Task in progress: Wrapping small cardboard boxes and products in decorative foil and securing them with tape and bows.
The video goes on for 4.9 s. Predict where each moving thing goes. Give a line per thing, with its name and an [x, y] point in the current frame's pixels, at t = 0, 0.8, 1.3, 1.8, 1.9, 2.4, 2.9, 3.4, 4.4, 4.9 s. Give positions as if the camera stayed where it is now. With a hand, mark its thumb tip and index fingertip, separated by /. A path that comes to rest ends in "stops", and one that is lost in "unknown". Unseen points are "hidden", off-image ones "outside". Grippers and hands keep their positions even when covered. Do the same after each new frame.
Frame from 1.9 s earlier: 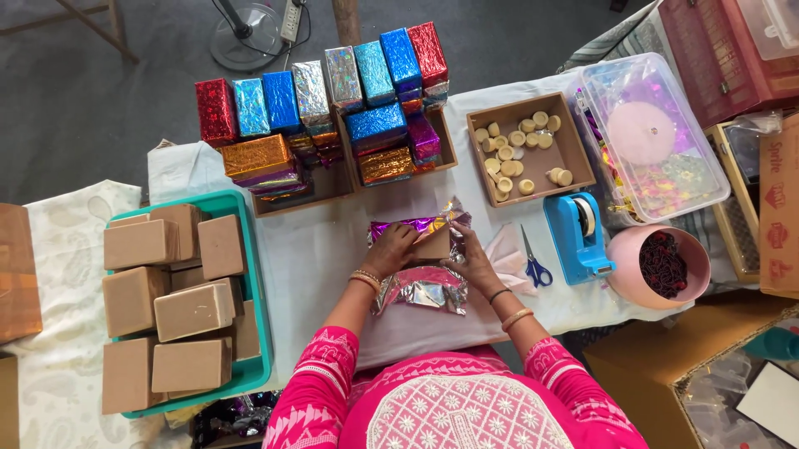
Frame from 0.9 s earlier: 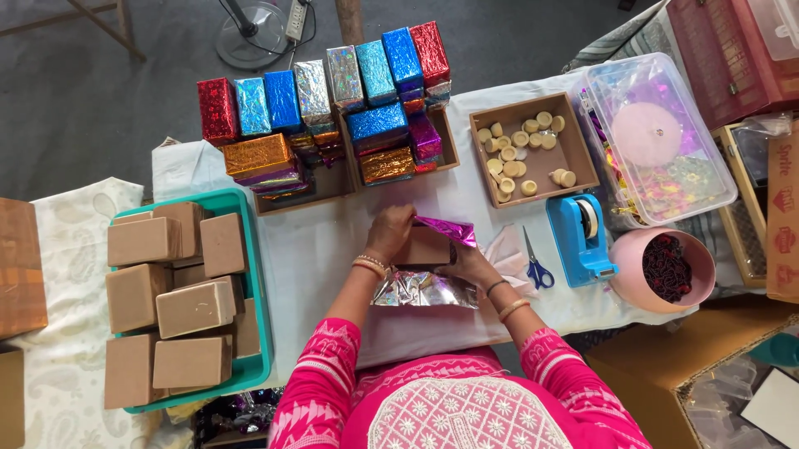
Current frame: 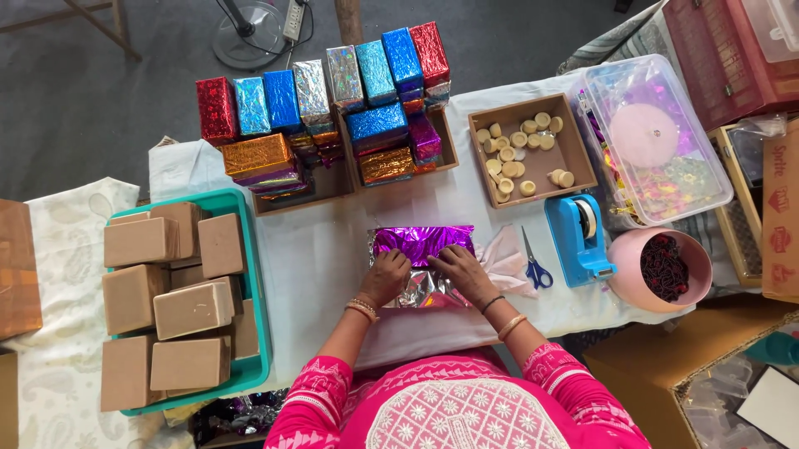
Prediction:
small brown cardboard box: hidden [406, 256] hidden hidden hidden hidden hidden [422, 251] [413, 246] [413, 246]
left hand: [407, 270]/[404, 268] [370, 233]/[370, 228] [410, 256]/[413, 245] [408, 261]/[411, 247] [407, 261]/[411, 247] [405, 260]/[407, 249] [405, 260]/[413, 250] [406, 247]/[399, 244] [405, 205]/[405, 205] [405, 205]/[406, 204]
right hand: [443, 271]/[429, 255] [439, 275]/[421, 256] [436, 274]/[421, 254] [450, 277]/[441, 257] [442, 268]/[435, 248] [436, 257]/[428, 241] [428, 263]/[420, 232] [447, 245]/[449, 233] [424, 217]/[423, 211] [419, 214]/[426, 208]

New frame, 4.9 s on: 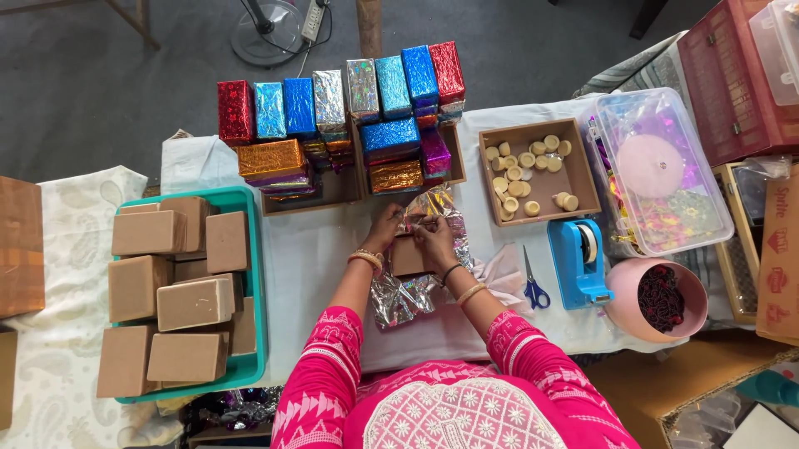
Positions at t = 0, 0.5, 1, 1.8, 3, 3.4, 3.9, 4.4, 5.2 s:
left hand: [403, 214]/[404, 213] [403, 215]/[405, 214] [401, 214]/[403, 212] [399, 218]/[400, 215] [400, 243]/[413, 234] [405, 273]/[417, 260] [402, 280]/[416, 264] [396, 282]/[409, 257] [396, 276]/[399, 269]
right hand: [416, 224]/[424, 219] [415, 228]/[424, 221] [410, 229]/[420, 221] [415, 237]/[412, 230] [533, 249]/[539, 251] [541, 264]/[542, 264] [545, 267]/[541, 253] [453, 237]/[462, 224] [449, 265]/[452, 253]

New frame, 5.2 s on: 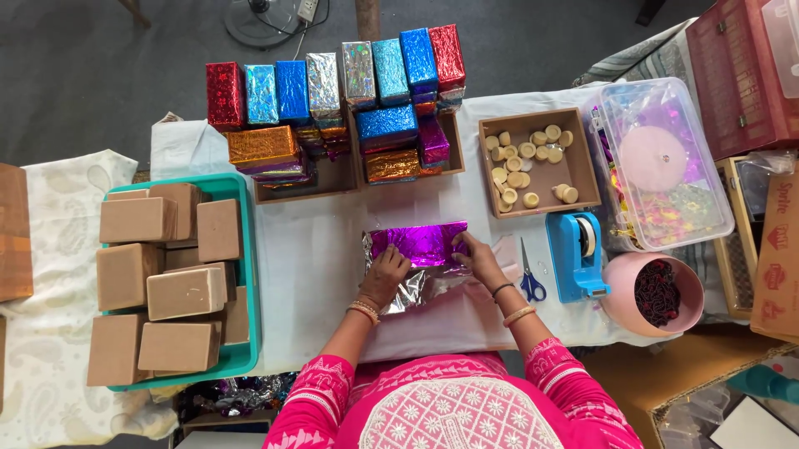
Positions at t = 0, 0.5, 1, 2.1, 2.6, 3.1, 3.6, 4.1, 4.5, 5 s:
left hand: [399, 267]/[402, 260] [400, 269]/[401, 262] [376, 246]/[378, 230] [410, 265]/[413, 242] [412, 268]/[414, 243] [411, 268]/[413, 243] [411, 267]/[413, 242] [410, 268]/[413, 243] [411, 269]/[412, 243] [405, 263]/[412, 244]
right hand: [453, 256]/[456, 244] [421, 262]/[416, 245] [424, 265]/[413, 249] [434, 273]/[419, 249] [450, 303]/[436, 289] [430, 308]/[422, 296] [424, 314]/[422, 298] [425, 301]/[425, 294] [436, 295]/[432, 287] [435, 241]/[431, 235]

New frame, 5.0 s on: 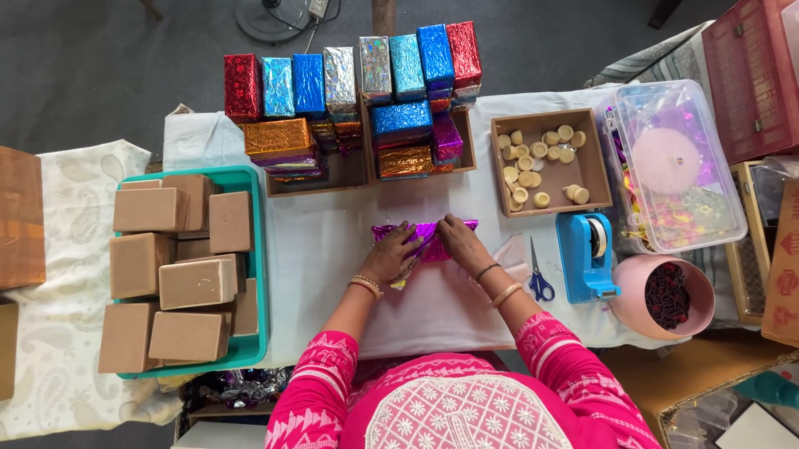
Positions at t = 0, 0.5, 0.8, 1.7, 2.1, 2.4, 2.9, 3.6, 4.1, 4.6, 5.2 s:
left hand: [412, 259]/[420, 239] [402, 274]/[396, 245] [376, 245]/[376, 247] [421, 253]/[428, 232] [421, 255]/[428, 231] [420, 254]/[432, 232] [420, 254]/[433, 232] [420, 254]/[426, 229] [420, 251]/[407, 223] [419, 256]/[422, 232] [418, 256]/[423, 230]
right hand: [443, 236]/[439, 230] [437, 230]/[439, 226] [438, 230]/[438, 225] [448, 238]/[459, 228] [472, 243]/[474, 242] [472, 237]/[476, 241] [477, 239]/[477, 236] [435, 239]/[434, 225] [437, 237]/[434, 223] [437, 238]/[434, 224] [467, 227]/[473, 219]

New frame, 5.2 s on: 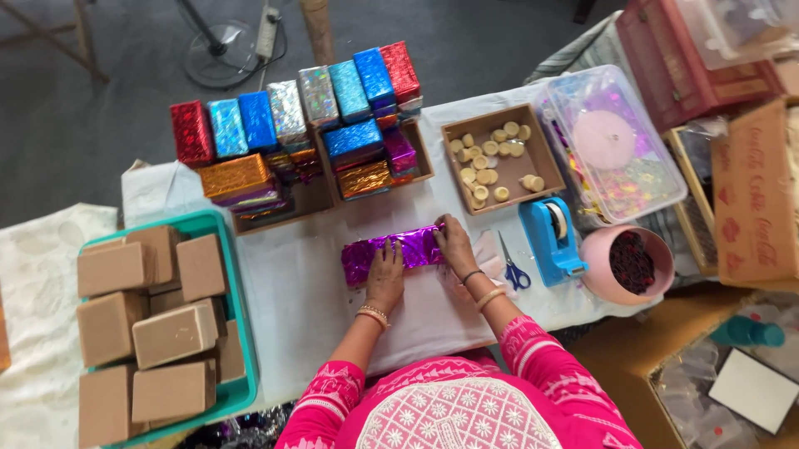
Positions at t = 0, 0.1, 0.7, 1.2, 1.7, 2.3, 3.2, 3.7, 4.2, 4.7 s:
piece of clear tape: hidden hidden hidden hidden hidden [579, 258] [528, 306] [401, 239] hidden hidden
right hand: [436, 231]/[440, 224] [453, 236]/[458, 229] [591, 271]/[597, 263] [590, 256]/[588, 253] [579, 252]/[580, 251] [581, 256]/[581, 258] [531, 296]/[530, 295] [407, 249]/[405, 242] [398, 243]/[397, 237] [403, 239]/[400, 226]

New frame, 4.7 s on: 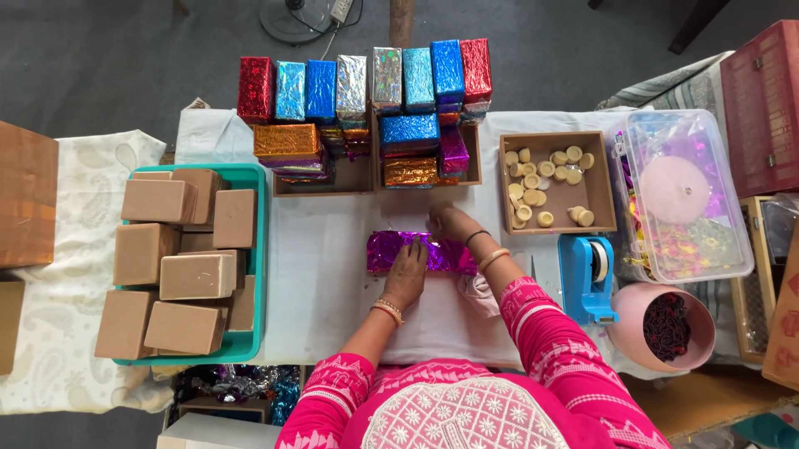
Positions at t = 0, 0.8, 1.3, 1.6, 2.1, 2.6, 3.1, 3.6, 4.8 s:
purple and silver foil sheet: [422, 252] [425, 250] [424, 251] [439, 242] [447, 241] stops
left hand: [424, 264]/[423, 242] [430, 267]/[423, 231] [425, 269]/[425, 230] [449, 268]/[424, 229] [447, 243]/[436, 212] [450, 236]/[442, 218] [453, 235]/[445, 218] [455, 234]/[449, 216] [454, 224]/[445, 216]
right hand: [432, 234]/[433, 220] [490, 247]/[492, 249] [447, 271]/[453, 265] [451, 247]/[462, 230] [456, 247]/[458, 223] [464, 239]/[469, 225] [466, 240]/[474, 226] [464, 241]/[479, 224] [461, 241]/[472, 227]

